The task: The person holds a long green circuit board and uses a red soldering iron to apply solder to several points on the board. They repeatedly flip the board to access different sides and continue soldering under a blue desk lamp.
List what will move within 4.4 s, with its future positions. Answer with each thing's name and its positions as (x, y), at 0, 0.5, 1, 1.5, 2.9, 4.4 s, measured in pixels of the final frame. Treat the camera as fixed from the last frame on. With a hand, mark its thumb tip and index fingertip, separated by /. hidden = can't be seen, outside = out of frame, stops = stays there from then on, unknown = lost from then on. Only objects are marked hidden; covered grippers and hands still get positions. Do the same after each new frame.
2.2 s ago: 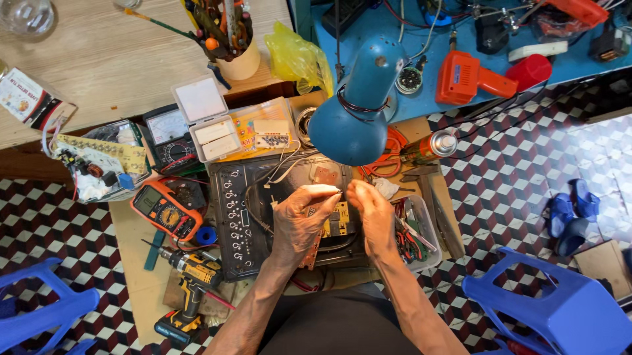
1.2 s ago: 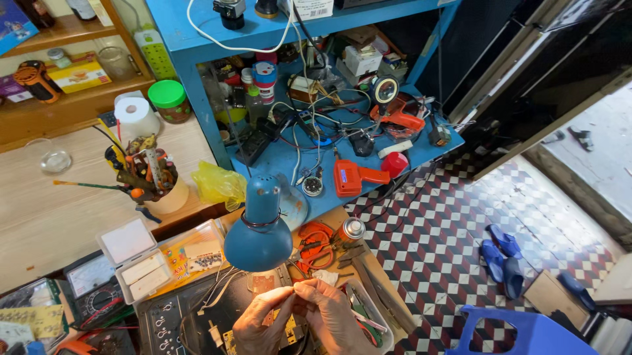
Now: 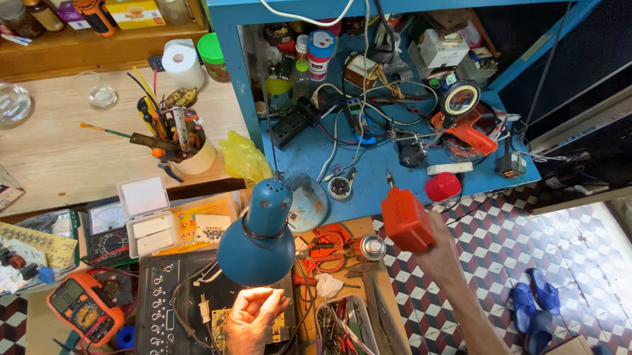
red soldering gun: (407, 220) (386, 217) (389, 219) (390, 222) (363, 242) (356, 245)
left hand: (275, 297)/(270, 291) (280, 308)/(279, 304) (285, 313)/(285, 308) (290, 317)/(293, 310) (290, 320)/(294, 314) (282, 318)/(286, 311)
right hand: (409, 240)/(413, 223) (361, 224)/(360, 226) (361, 225)/(361, 227) (363, 225)/(364, 228) (387, 247)/(377, 223) (385, 244)/(373, 223)

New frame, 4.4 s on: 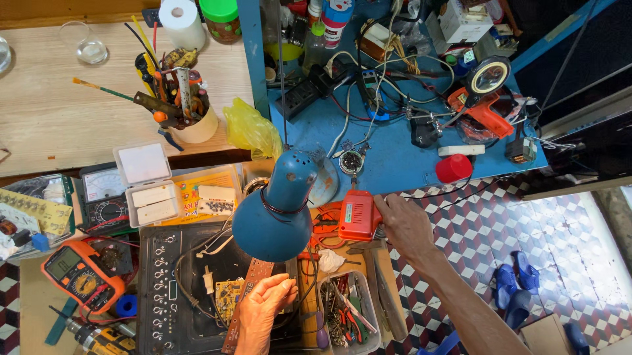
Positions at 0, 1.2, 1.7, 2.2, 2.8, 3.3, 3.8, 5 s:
red soldering gun: (358, 216) (377, 291) (378, 288) (376, 289) (377, 291) (373, 289) (367, 288) (372, 285)
left hand: (285, 284)/(287, 277) (279, 258)/(277, 253) stops
right hand: (388, 216)/(379, 194) (353, 323)/(344, 310) (357, 320)/(347, 307) (355, 323)/(344, 310) (357, 322)/(344, 312) (357, 320)/(344, 309) (347, 321)/(335, 310) (355, 316)/(341, 304)

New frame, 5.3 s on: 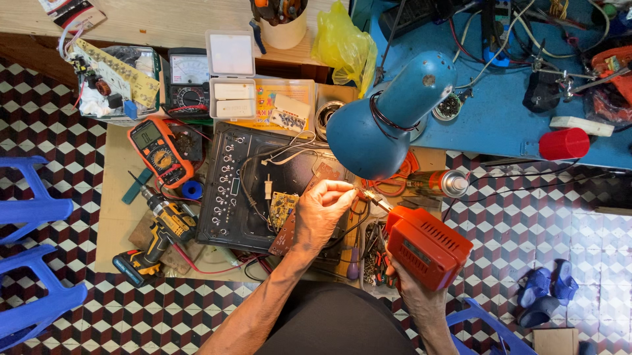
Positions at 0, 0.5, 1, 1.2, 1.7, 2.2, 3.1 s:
red soldering gun: (428, 247) (432, 252) (429, 251) (429, 251) (426, 251) (455, 263) (483, 144)
left hand: (352, 193)/(350, 188) (352, 192)/(349, 187) (353, 192)/(351, 188) (353, 192)/(350, 187) (351, 192)/(349, 186) (358, 193)/(355, 186) (318, 219)/(322, 209)
right hand: (395, 265)/(387, 254) (404, 273)/(393, 258) (405, 274)/(392, 258) (402, 271)/(391, 257) (392, 271)/(394, 254) (424, 270)/(431, 257) (488, 160)/(504, 142)

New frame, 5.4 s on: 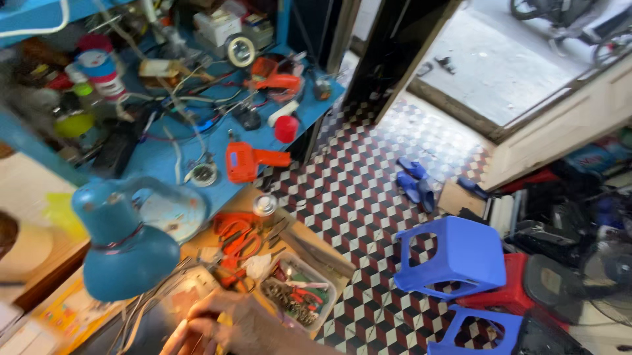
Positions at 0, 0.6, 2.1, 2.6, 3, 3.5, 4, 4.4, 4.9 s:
left hand: (182, 326)/(193, 320) (173, 326)/(185, 317) (178, 326)/(190, 320) (177, 326)/(190, 317) (181, 329)/(191, 314) (181, 324)/(197, 309) (183, 323)/(198, 308) (189, 327)/(203, 311) (193, 329)/(204, 314)
right hand: (194, 324)/(190, 312) (193, 319)/(190, 306) (193, 319)/(190, 308) (196, 318)/(193, 308) (188, 322)/(186, 310) (186, 330)/(180, 314) (183, 328)/(180, 312) (180, 332)/(174, 320) (186, 331)/(179, 321)

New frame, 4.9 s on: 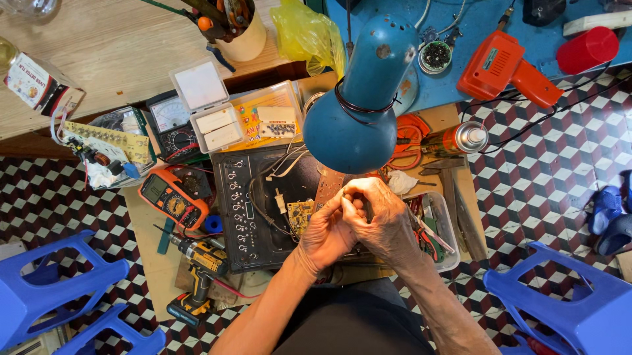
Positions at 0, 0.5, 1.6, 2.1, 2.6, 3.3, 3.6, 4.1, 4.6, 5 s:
long brown circuit board: (328, 189) (328, 189) (328, 189) (328, 189) (328, 189) (312, 211) (294, 229) (283, 246) (300, 243) (292, 243)
left hand: (337, 196)/(351, 191) (332, 194)/(344, 192) (340, 201)/(348, 208) (340, 202)/(350, 208) (294, 194)/(299, 194) (323, 191)/(327, 195) (318, 193)/(330, 195) (321, 191)/(327, 192) (335, 172)/(340, 172) (334, 174)/(340, 174)
right hand: (346, 201)/(349, 190) (348, 203)/(352, 188) (354, 213)/(351, 199) (356, 213)/(352, 200) (366, 201)/(361, 202) (347, 186)/(345, 190) (358, 181)/(350, 180) (369, 189)/(335, 189) (370, 197)/(345, 188) (357, 203)/(342, 186)

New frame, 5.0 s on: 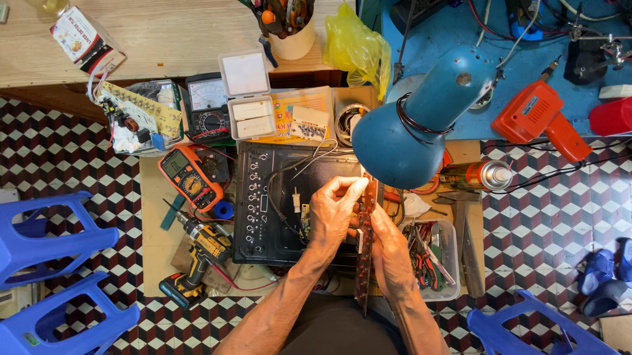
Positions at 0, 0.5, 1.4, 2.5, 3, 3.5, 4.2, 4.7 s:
long brown circuit board: (365, 242) (362, 242) (371, 237) (381, 247) (382, 255) (379, 254) (379, 257) (379, 264)
left hand: (361, 183)/(364, 184) (359, 182)/(359, 182) (369, 193)/(370, 186) (391, 213)/(387, 204) (396, 223)/(392, 212) (393, 214)/(389, 203) (342, 204)/(355, 197) (338, 201)/(347, 201)
right hand: (377, 215)/(363, 195) (375, 214)/(357, 199) (388, 222)/(370, 202) (408, 225)/(389, 207) (411, 225)/(397, 206) (406, 222)/(388, 204) (412, 227)/(377, 216) (417, 234)/(374, 227)

